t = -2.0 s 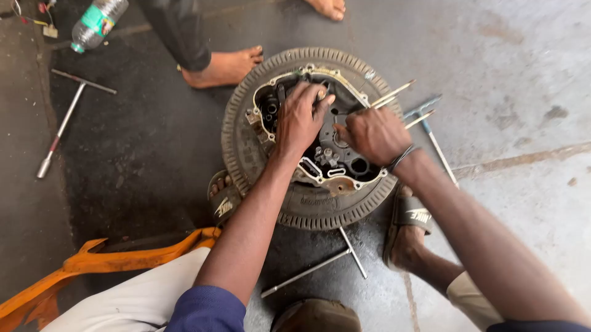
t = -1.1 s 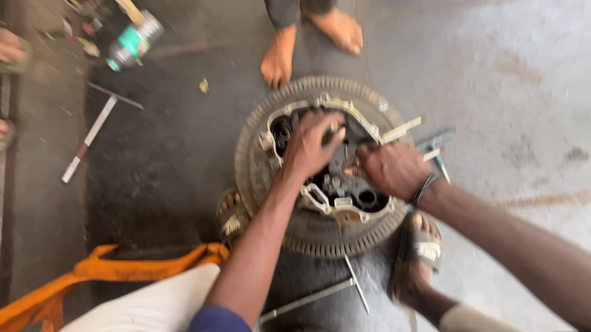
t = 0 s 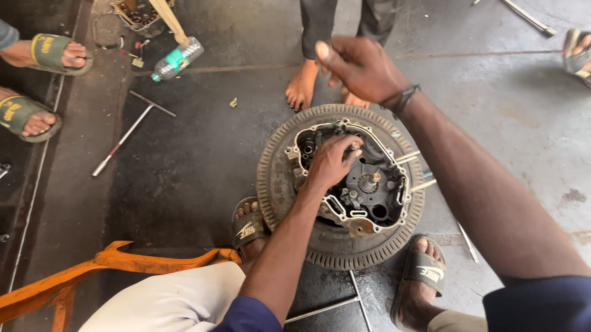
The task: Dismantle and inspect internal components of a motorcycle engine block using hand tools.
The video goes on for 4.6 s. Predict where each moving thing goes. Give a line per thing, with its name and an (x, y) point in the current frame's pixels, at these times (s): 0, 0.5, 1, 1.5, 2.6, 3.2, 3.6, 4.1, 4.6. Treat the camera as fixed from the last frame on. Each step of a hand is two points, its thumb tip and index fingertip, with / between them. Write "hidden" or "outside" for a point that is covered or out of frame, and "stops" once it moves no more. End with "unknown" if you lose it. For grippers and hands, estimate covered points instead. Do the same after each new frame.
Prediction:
red-faced mallet with black grip: hidden hidden hidden hidden (424, 13) (560, 255) (458, 240) (435, 219) (440, 214)
open motorcycle engine crankcase: (351, 177) (356, 181) (359, 179) (363, 178) (353, 176) (358, 175) (359, 173) stops
left hand: (362, 152)/(359, 142) (374, 148)/(363, 150) (374, 147)/(359, 146) (383, 148)/(365, 138) (369, 148)/(363, 139) (373, 146)/(367, 136) (371, 143)/(368, 138) (359, 130)/(364, 133) (359, 129)/(364, 134)
right hand: (318, 50)/(325, 69) outside/(323, 9) outside/(338, 3) outside/(347, 2) (395, 70)/outside (515, 190)/(534, 202) (452, 253)/(448, 228) (440, 228)/(446, 188) (439, 232)/(442, 193)

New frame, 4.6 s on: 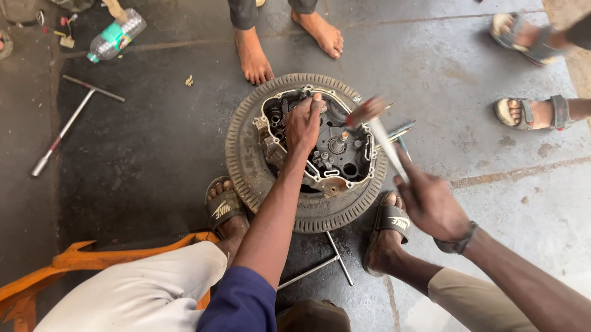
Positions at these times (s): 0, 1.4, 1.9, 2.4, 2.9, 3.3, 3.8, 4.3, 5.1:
red-faced mallet with black grip: (399, 168) (423, 148) (407, 162) (386, 169) (392, 166) (383, 175) (391, 125) (357, 131) (365, 125)
left hand: (317, 96)/(321, 103) (315, 97)/(322, 110) (315, 95)/(323, 110) (313, 95)/(322, 108) (312, 98)/(322, 112) (310, 98)/(324, 115) (298, 98)/(297, 101) (295, 94)/(294, 103) (293, 95)/(295, 101)
right hand: (400, 184)/(399, 147) (415, 171)/(425, 139) (400, 176)/(406, 146) (396, 177)/(399, 170) (396, 177)/(403, 172) (395, 184)/(399, 177) (380, 143)/(386, 119) (360, 145)/(366, 128) (356, 138)/(369, 113)

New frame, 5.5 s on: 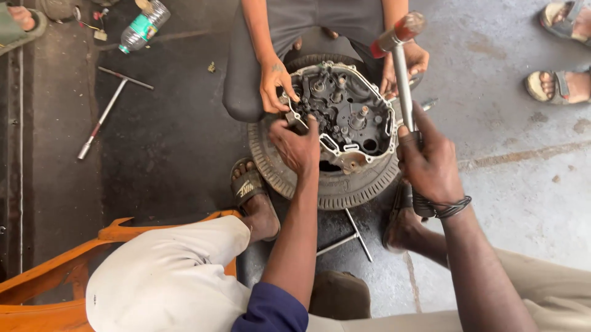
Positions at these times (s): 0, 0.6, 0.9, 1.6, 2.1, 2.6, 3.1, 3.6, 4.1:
red-faced mallet with black grip: (407, 113) (415, 140) (447, 131) (394, 149) (391, 148) (414, 151) (417, 141) (441, 139) (408, 128)
left hand: (311, 117)/(286, 123) (320, 124)/(286, 123) (318, 125)/(288, 123) (320, 122)/(283, 119) (320, 126)/(279, 119) (323, 127)/(290, 124) stops
right hand: (400, 131)/(412, 101) (411, 165)/(416, 146) (437, 152)/(458, 117) (397, 166)/(405, 145) (390, 162)/(398, 135) (404, 167)/(414, 146) (413, 170)/(425, 141) (425, 163)/(439, 129) (404, 144)/(411, 124)

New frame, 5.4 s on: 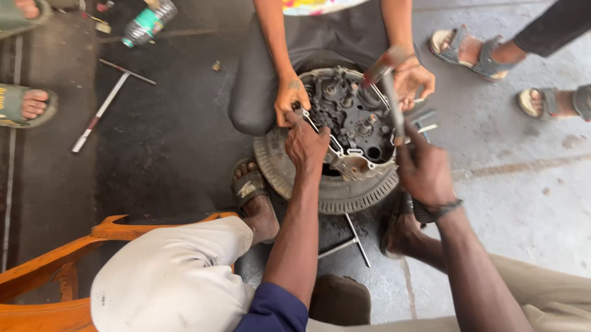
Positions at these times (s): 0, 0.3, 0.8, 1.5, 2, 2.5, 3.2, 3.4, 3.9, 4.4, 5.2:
red-faced mallet with black grip: (399, 127) (424, 153) (398, 161) (439, 143) (412, 121) (405, 118) (379, 131) (431, 127) (461, 142) stops
left hand: (325, 127)/(292, 116) (325, 123)/(291, 112) (324, 119)/(291, 105) (324, 125)/(290, 110) (326, 126)/(290, 110) (325, 126)/(291, 111) (328, 123)/(297, 126) (328, 125)/(297, 128) (328, 125)/(297, 124) (329, 125)/(299, 124) (329, 125)/(301, 125)
right hand: (399, 141)/(403, 119) (425, 175)/(426, 164) (412, 177)/(413, 174) (424, 166)/(435, 133) (406, 142)/(417, 114) (399, 129)/(411, 100) (381, 140)/(383, 116) (421, 150)/(431, 119) (442, 158)/(460, 128) (443, 167)/(466, 138) (447, 157)/(455, 132)

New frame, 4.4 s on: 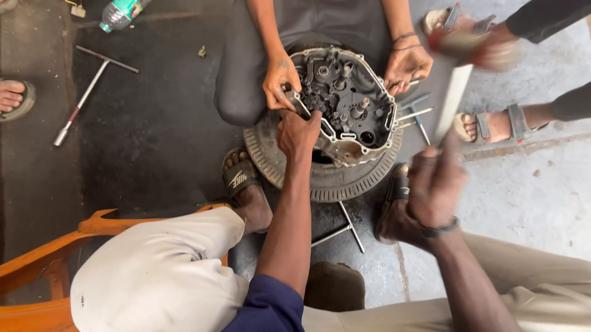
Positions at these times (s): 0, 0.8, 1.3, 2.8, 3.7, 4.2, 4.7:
red-faced mallet with black grip: (444, 127) (446, 122) (447, 123) (407, 92) (485, 114) (444, 126) (446, 123)
right hand: (431, 147)/(452, 118) (434, 137)/(441, 112) (443, 139)/(458, 108) (404, 102)/(420, 71) (469, 133)/(496, 98) (435, 139)/(455, 108) (431, 140)/(451, 110)

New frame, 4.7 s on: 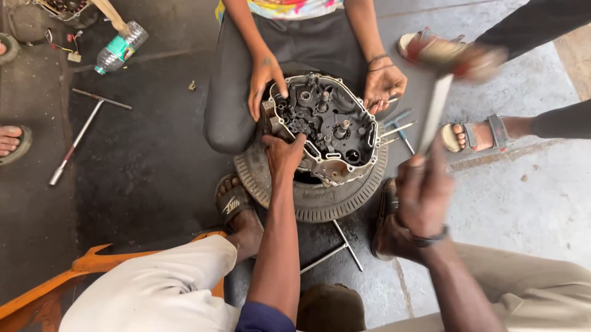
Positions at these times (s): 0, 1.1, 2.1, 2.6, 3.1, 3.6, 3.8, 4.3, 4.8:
red-faced mallet with black grip: (428, 138) (372, 160) (398, 156) (369, 132) (359, 129) (385, 116) (354, 133) stops
right hand: (414, 155)/(432, 126) (373, 172)/(378, 152) (407, 149)/(382, 137) (365, 142)/(369, 130) (361, 143)/(361, 116) (382, 129)/(390, 99) (355, 142)/(358, 117) (360, 143)/(363, 121) (356, 143)/(359, 123)

